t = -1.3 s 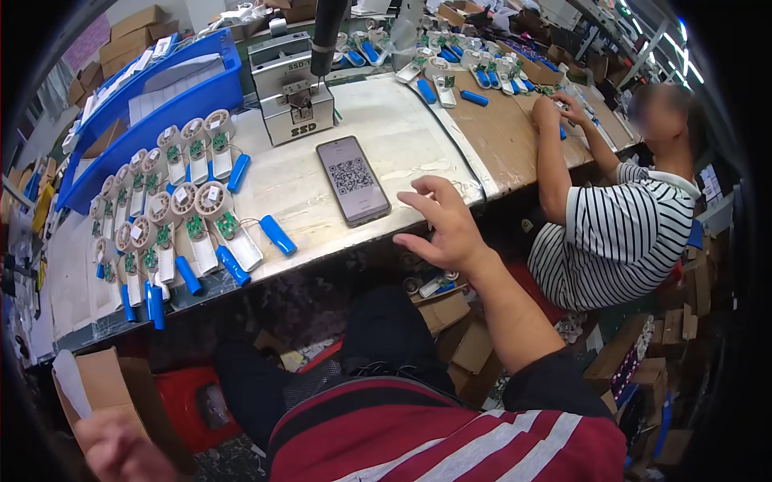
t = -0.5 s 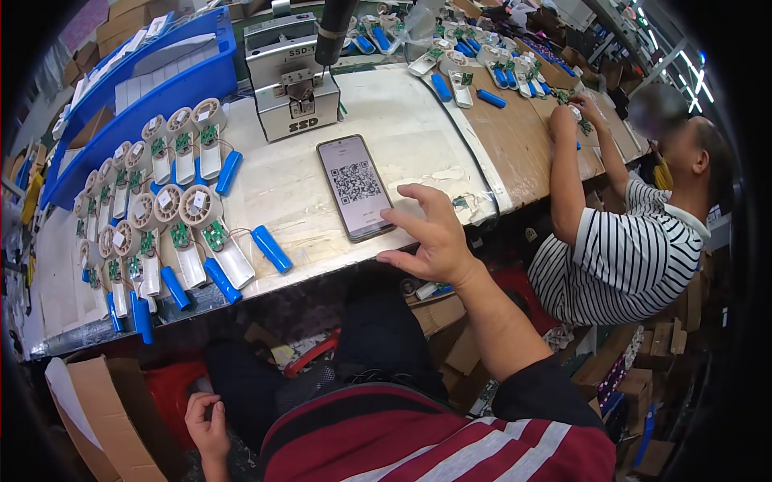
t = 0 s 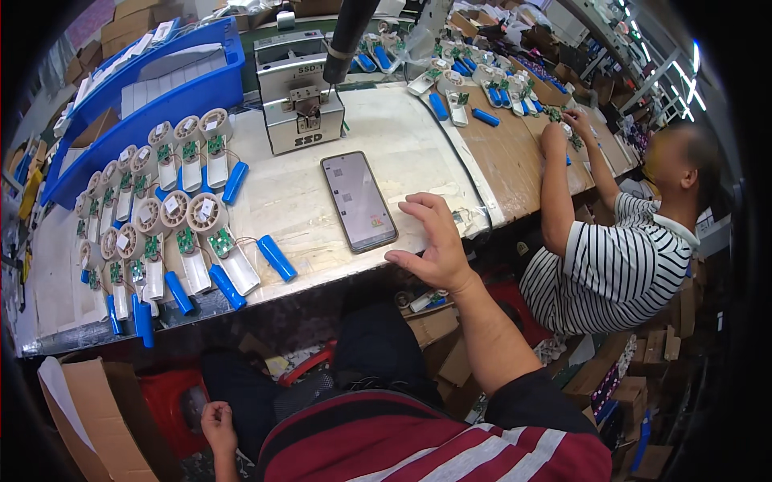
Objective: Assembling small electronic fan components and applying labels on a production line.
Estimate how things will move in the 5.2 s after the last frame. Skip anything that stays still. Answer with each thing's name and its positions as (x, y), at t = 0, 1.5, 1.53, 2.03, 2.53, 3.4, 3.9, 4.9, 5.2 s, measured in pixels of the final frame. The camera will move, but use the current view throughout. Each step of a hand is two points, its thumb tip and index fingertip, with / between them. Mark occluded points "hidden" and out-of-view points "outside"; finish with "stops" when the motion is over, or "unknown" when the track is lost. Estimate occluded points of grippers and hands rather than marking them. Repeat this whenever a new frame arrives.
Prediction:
black smartphone: (358, 201) (358, 201) (358, 201) (349, 194) (378, 178) (358, 96) (362, 101) stops
left hand: (225, 411)/(228, 410) (217, 402)/(220, 399) stops
right hand: (389, 257)/(401, 206) (384, 272)/(389, 232) (383, 272)/(390, 230) (351, 248)/(377, 195) (395, 212)/(421, 170) (373, 108)/(392, 85) (617, 223)/(680, 201) (476, 446)/(476, 440) (444, 421)/(436, 420)

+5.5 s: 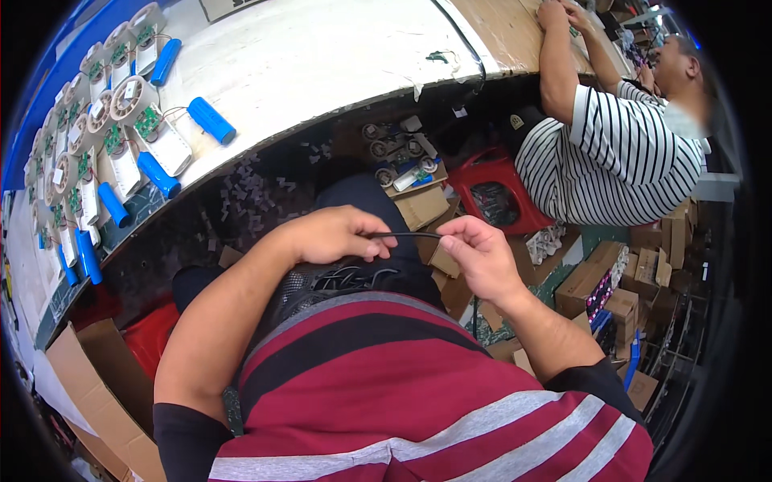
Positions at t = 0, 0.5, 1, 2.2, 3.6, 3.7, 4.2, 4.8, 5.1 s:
left hand: (370, 252)/(391, 244) (408, 260)/(405, 265) (223, 350)/(228, 321) (258, 345)/(263, 358) (302, 322)/(303, 313) (294, 326)/(297, 317) (289, 323)/(293, 295) (390, 304)/(392, 293) (396, 298)/(387, 292)
right hand: (444, 245)/(442, 239) (456, 342)/(445, 332) (445, 245)/(437, 234) (389, 286)/(401, 280) (483, 308)/(473, 299) (466, 312)/(457, 306) (438, 283)/(422, 279) (455, 304)/(449, 291) (476, 306)/(482, 302)

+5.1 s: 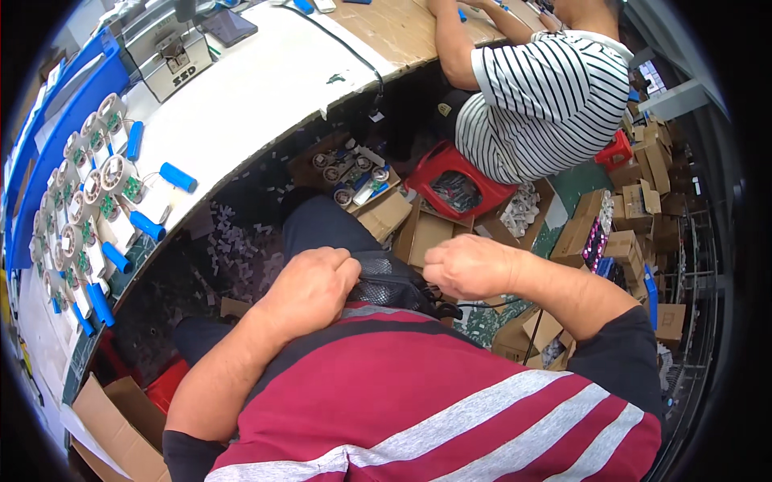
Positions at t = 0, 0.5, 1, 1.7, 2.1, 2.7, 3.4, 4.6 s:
white fan housing with blue battery: (133, 189) (133, 189) (133, 189) (133, 189) (133, 189) (133, 189) (133, 189) (135, 205)
white fan housing with blue battery: (83, 261) (83, 261) (83, 261) (83, 261) (83, 261) (83, 261) (83, 261) (89, 244)
left hand: (356, 285)/(347, 282) (274, 360)/(275, 359) (279, 330)/(287, 336) (267, 346)/(270, 360) (185, 343)/(180, 341) (122, 287)/(94, 269) (85, 324)/(72, 320) (93, 242)/(78, 207)
right hand: (438, 278)/(442, 272) (371, 248)/(369, 245) (408, 256)/(407, 270) (345, 255)/(351, 264) (331, 214)/(319, 189) (173, 249)/(135, 224) (166, 256)/(132, 227) (118, 203)/(101, 185)

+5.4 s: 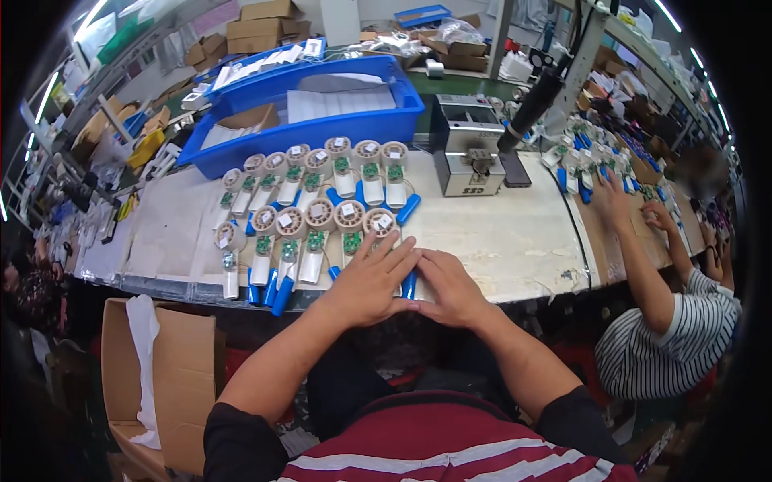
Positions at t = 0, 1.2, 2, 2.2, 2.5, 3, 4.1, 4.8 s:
white sheet of adhesive strips: (338, 83) (339, 87) (384, 290) (372, 334) (445, 342) (548, 341) (191, 415) (275, 377)
left hand: (417, 305)/(416, 251) (298, 82)/(294, 85) (343, 406)/(292, 367) (329, 425)/(285, 398) (339, 415)/(318, 396) (418, 395)/(423, 363) (242, 405)/(229, 373) (260, 384)/(263, 357)
right hand: (411, 305)/(412, 258) (421, 300)/(421, 260) (426, 325)/(434, 276) (408, 356)/(426, 293) (486, 353)/(554, 289) (564, 374)/(614, 336) (295, 362)/(290, 326) (319, 374)/(290, 371)

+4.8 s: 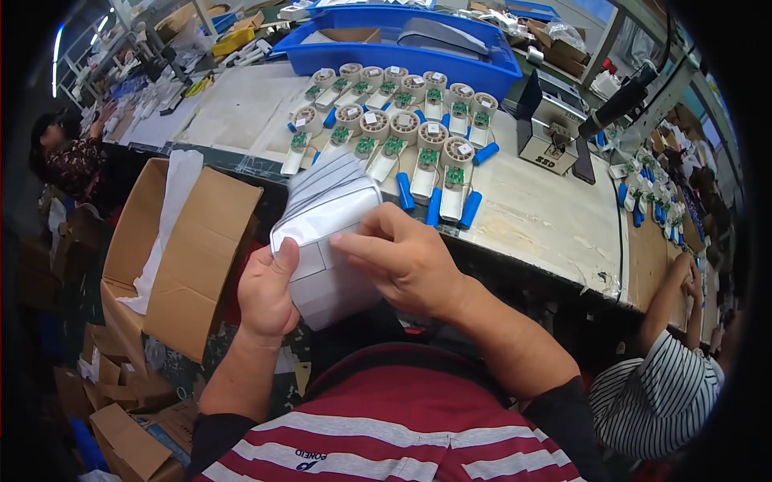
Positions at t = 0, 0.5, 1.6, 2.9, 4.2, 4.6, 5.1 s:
white sheet of adhesive strips: (323, 235) (317, 249) (314, 297) (320, 282) (341, 283) stops
left hand: (297, 249)/(310, 225) (291, 321)/(310, 311) (298, 342)/(307, 319) (304, 274)/(316, 262) (326, 274)/(344, 268) stops
right hand: (363, 258)/(338, 239) (347, 335)/(316, 323) (334, 351)/(318, 344) (466, 207)/(467, 209) (378, 275)/(375, 268) (445, 179)/(445, 183) (432, 190)/(436, 192)

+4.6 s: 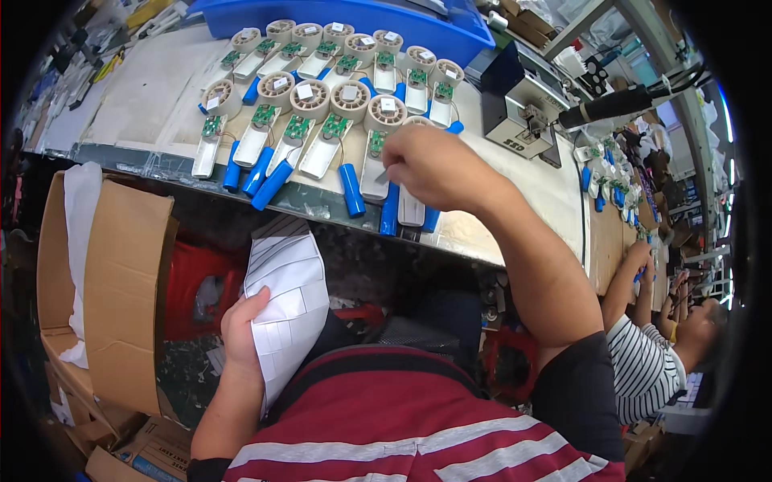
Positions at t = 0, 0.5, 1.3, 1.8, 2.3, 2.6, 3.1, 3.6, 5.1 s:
left hand: (261, 296)/(277, 280) (260, 299)/(276, 282) (265, 295)/(298, 276) (262, 298)/(288, 281) (255, 297)/(279, 283) (256, 301)/(277, 283) (253, 297)/(282, 275) (270, 311)/(303, 289) (258, 316)/(278, 275)
right hand: (401, 172)/(400, 175) (382, 181)/(386, 182) (321, 304)/(304, 292) (341, 169)/(338, 167) (330, 159)/(334, 162) (327, 155)/(334, 157) (318, 282)/(301, 269) (336, 317)/(318, 303) (301, 158)/(308, 159)

